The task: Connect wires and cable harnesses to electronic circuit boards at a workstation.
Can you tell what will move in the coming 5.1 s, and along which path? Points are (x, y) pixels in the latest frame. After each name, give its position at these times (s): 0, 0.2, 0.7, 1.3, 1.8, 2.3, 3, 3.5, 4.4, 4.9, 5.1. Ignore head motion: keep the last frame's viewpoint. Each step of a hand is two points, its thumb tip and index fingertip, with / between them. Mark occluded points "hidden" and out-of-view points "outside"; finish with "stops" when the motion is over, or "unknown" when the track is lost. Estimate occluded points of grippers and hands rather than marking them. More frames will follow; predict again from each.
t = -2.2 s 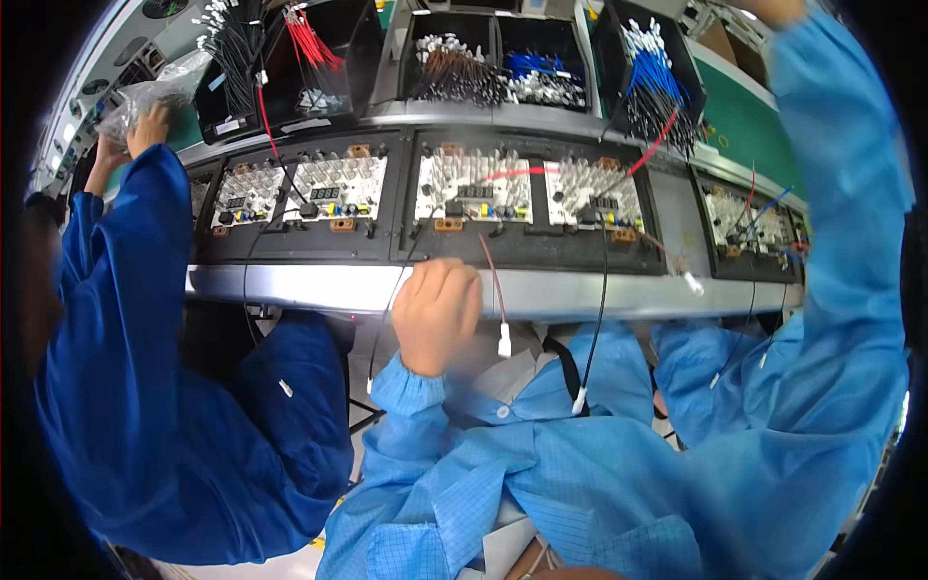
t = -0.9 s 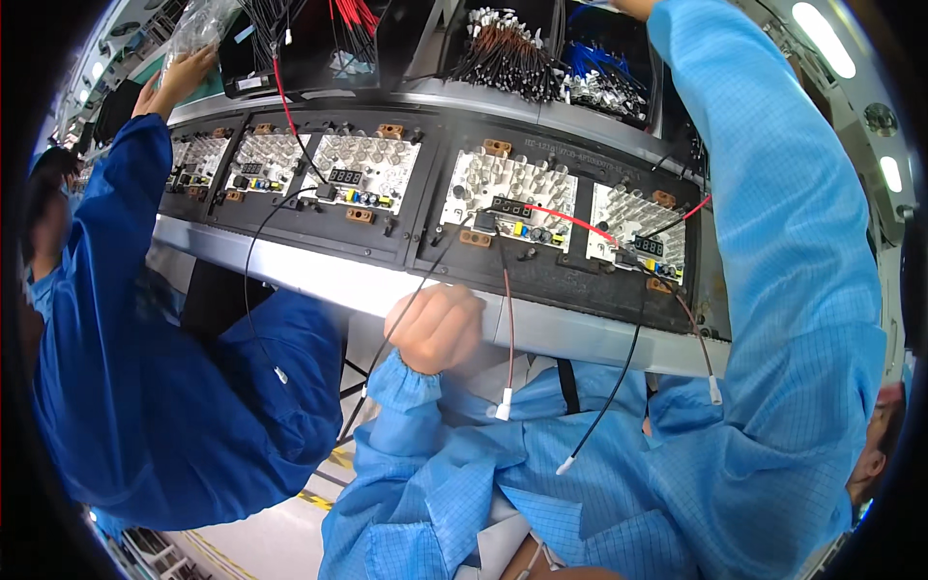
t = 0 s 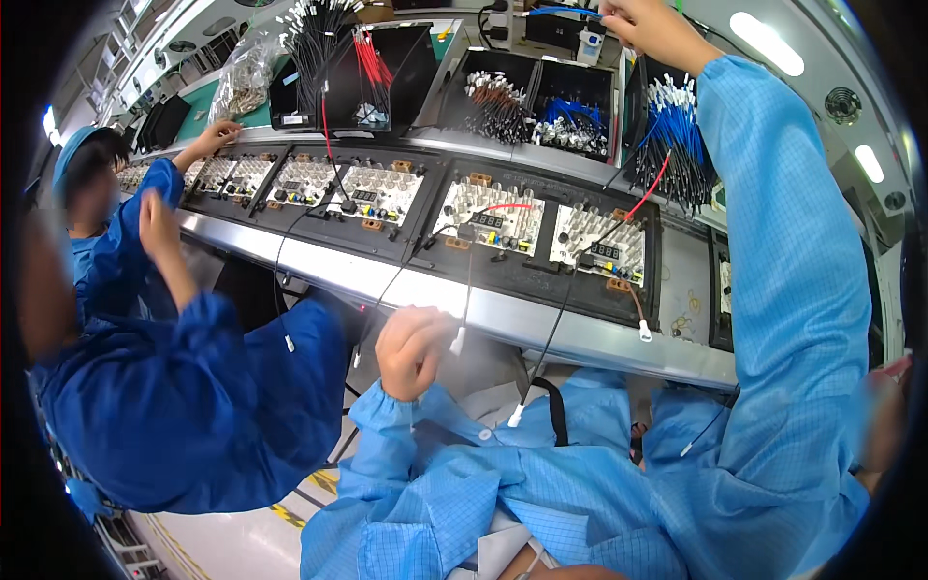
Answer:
blue wire harness with ring terminal: (568, 12) (564, 32) (560, 81) (566, 61) (578, 46) (544, 57) (549, 89) (549, 97) (565, 10) (595, 25) (626, 68)
blue wire harness with ring terminal: hidden hidden hidden hidden hidden hidden hidden hidden hidden (612, 22) (641, 69)
left hand: (438, 336)/(446, 323) (437, 336)/(446, 324) (446, 323)/(460, 307) (446, 323)/(459, 306) (436, 316)/(452, 306) (432, 317)/(445, 313) (448, 322)/(461, 311) (440, 316)/(457, 307) (433, 321)/(447, 308) (409, 331)/(414, 316) (400, 377)/(394, 363)
right hand: (612, 21)/(616, 20) (593, 37)/(596, 32) (593, 96)/(596, 99) (591, 68)/(606, 72) (604, 49)/(615, 58) (566, 62)/(583, 73) (565, 110)/(571, 116) (569, 119)/(572, 114) (590, 29)/(577, 27) (651, 71)/(627, 59) (679, 138)/(646, 118)

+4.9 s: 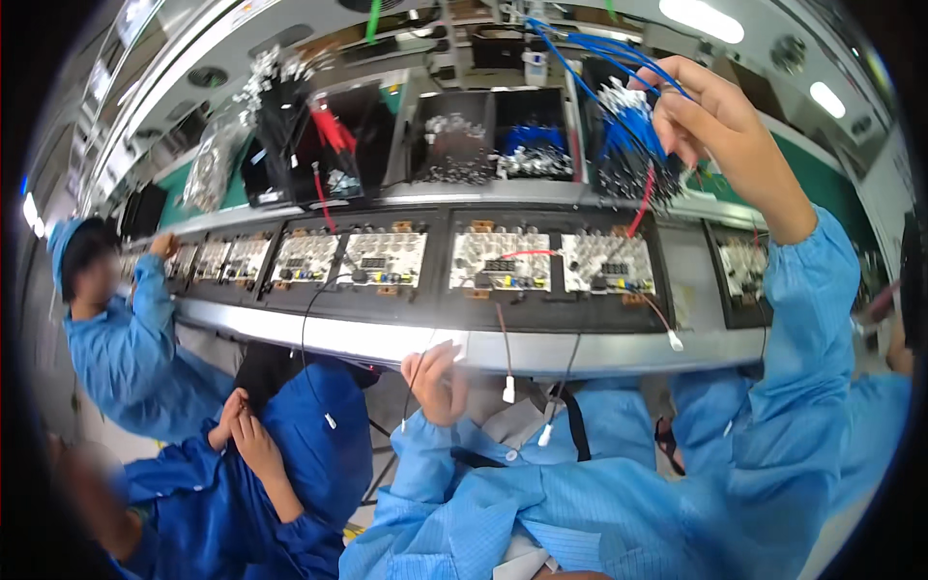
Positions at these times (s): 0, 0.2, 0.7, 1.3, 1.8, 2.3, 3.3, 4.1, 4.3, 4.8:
blue wire harness with ring terminal: (602, 51) (639, 90) (432, 393) (442, 277) (537, 204) (520, 254) (497, 264) (493, 253) (476, 263) (472, 279)
blue wire harness with ring terminal: (616, 46) (653, 89) (365, 350) (800, 243) (810, 297) (767, 317) (782, 320) (774, 285) (746, 266) (680, 269)
left hand: (458, 371)/(462, 355) (463, 416)/(458, 405) (469, 417)/(455, 362) (441, 268)/(452, 256) (517, 257)/(512, 244) (501, 272)/(511, 261) (483, 284)/(488, 277) (492, 284)/(494, 276) (474, 297)/(475, 288) (455, 305)/(463, 285)
right hand: (664, 93)/(630, 77) (702, 154)/(664, 135) (540, 366)/(491, 350) (784, 288)/(744, 295) (795, 306)/(770, 280) (760, 322)/(753, 298) (756, 317)/(754, 314) (735, 285)/(730, 280) (695, 276)/(689, 268) (643, 290)/(639, 294)

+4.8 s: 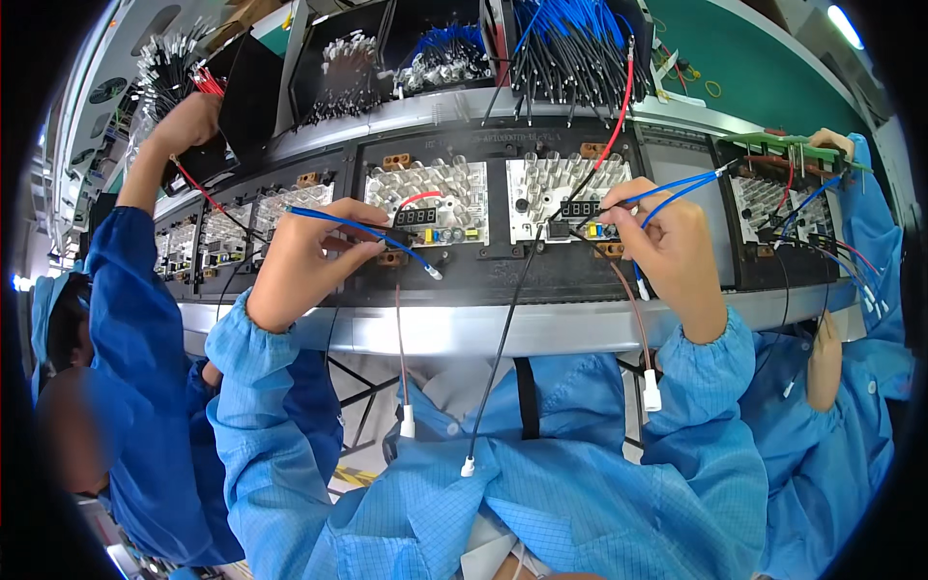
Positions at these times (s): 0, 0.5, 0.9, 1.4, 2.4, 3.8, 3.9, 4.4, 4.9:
blue wire harness with ring terminal: (348, 223) (351, 218) (394, 177) stops
blue wire harness with ring terminal: (674, 187) (666, 186) (675, 222) (676, 182) (629, 214) stops
left hand: (372, 245)/(380, 219) (316, 228)/(329, 207) (306, 294)/(310, 276) (393, 330)/(400, 323) (354, 244)/(359, 271) (365, 229)/(374, 254) (369, 227)/(378, 252) (369, 226)/(379, 248) (301, 216)/(320, 207)
right hand: (620, 214)/(615, 219) (620, 209)/(615, 211) (633, 235)/(626, 226) (710, 199)/(668, 165) (767, 63)/(742, 32) (606, 9)/(619, 17) (605, 21)/(620, 28) (597, 23)/(612, 35) outside

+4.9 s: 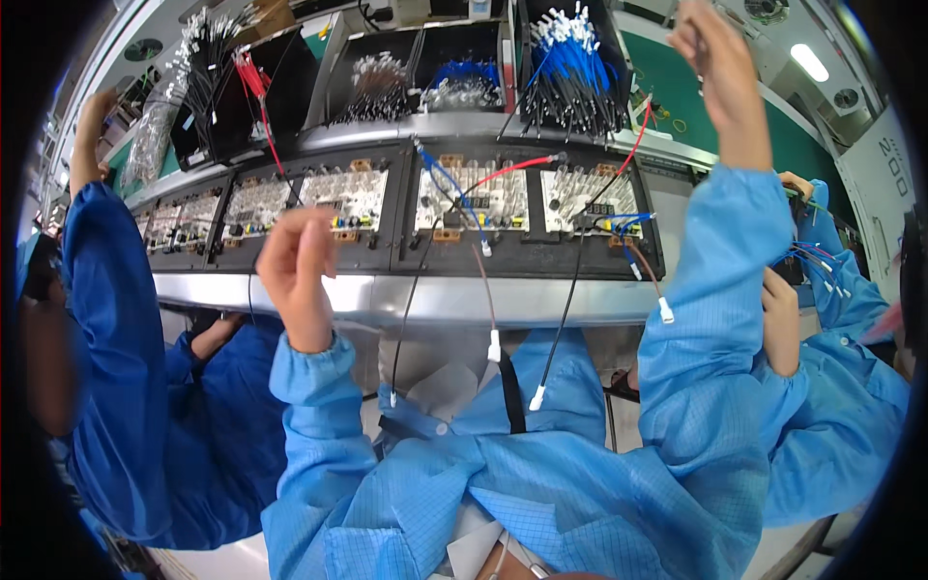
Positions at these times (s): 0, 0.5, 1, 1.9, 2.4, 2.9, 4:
blue and black wire with white connector: hidden (365, 60) (297, 76) (399, 153) (434, 181) (451, 181) (382, 193)
blue and black wire with white connector: hidden (455, 47) (806, 115) (741, 208) (719, 194) (687, 176) (620, 167)
left hand: (319, 216)/(338, 211) (503, 150)/(504, 114) (331, 81)/(344, 84) (452, 184)/(459, 182) (466, 200)/(465, 190) (457, 198)/(457, 188) (451, 213)/(458, 196)
right hand: (735, 29)/(724, 40) (553, 180)/(591, 169) (799, 134)/(780, 121) (753, 228)/(745, 224) (740, 215)/(733, 211) (708, 206)/(703, 207) (635, 216)/(640, 224)

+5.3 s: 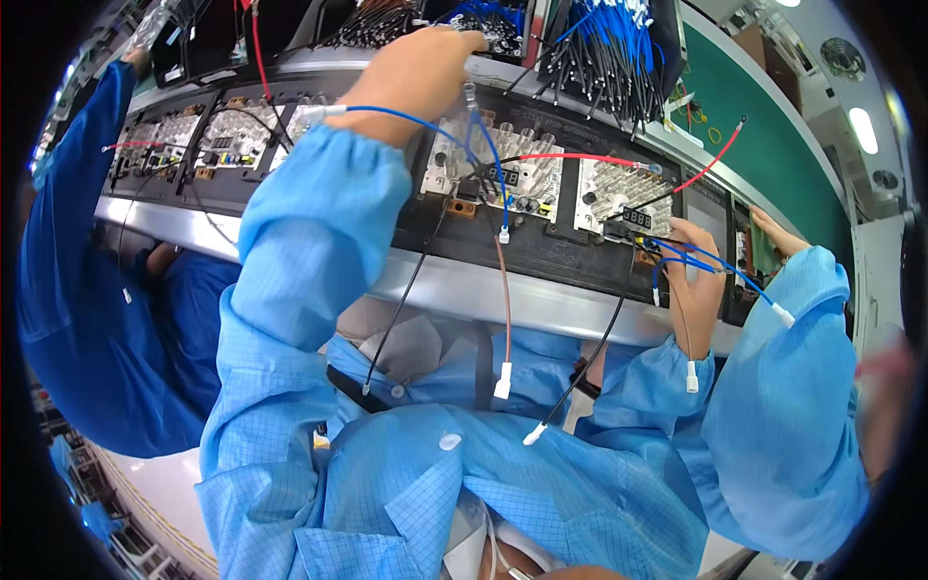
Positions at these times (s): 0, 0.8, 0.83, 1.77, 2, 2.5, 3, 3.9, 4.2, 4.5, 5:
blue and black wire with white connector: (713, 258) (733, 259) (733, 259) (733, 259) (733, 259) (733, 259) hidden hidden hidden hidden hidden
small metal coil springs: hidden (472, 41) (473, 42) (388, 54) (318, 152) (359, 410) hidden hidden hidden hidden hidden
left hand: (453, 65)/(474, 41) (482, 84)/(473, 69) (481, 84)/(471, 69) (392, 53)/(404, 54) (311, 156)/(332, 144) (373, 410)/(354, 362) (184, 413)/(209, 378) (276, 144)/(272, 127) stops
right hand: (667, 251)/(671, 222) (688, 253)/(724, 222) (688, 253)/(723, 222) (699, 291)/(716, 276) (688, 323)/(707, 308) unknown

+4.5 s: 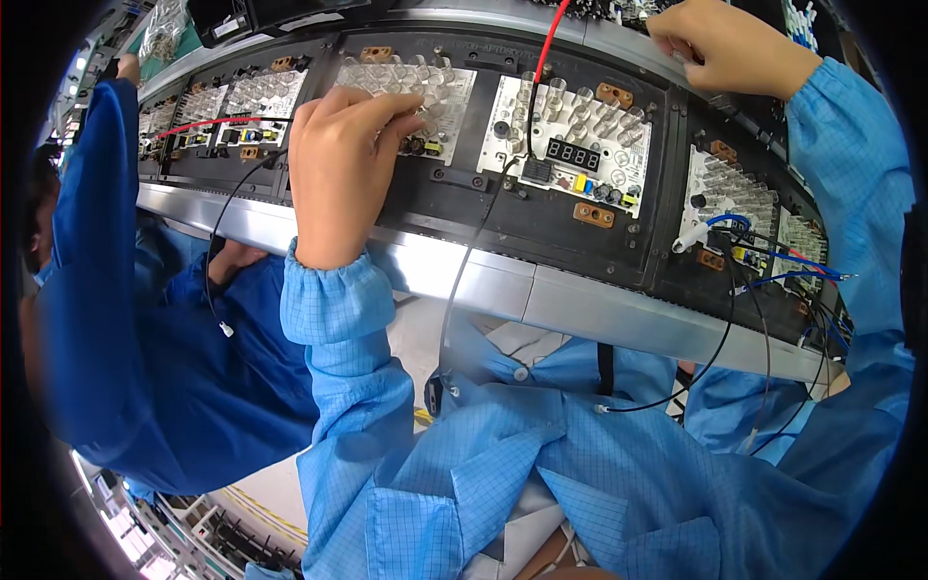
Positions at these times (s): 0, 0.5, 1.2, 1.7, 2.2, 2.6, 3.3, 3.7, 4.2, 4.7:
left hand: (412, 117)/(411, 101) (421, 114)/(419, 99) (426, 116)/(424, 99) (429, 117)/(428, 101) (435, 116)/(431, 104) (445, 131)/(447, 123) (431, 123)/(451, 107) (416, 128)/(429, 111) (409, 126)/(422, 109) (416, 123)/(428, 104)
right hand: (701, 73)/(697, 59) (698, 62)/(695, 53) (701, 51)/(694, 40) (706, 49)/(695, 34) (710, 49)/(701, 35) (713, 38)/(703, 21) (706, 30)/(697, 15) (681, 30)/(678, 12) (683, 40)/(686, 24) (699, 39)/(712, 29)

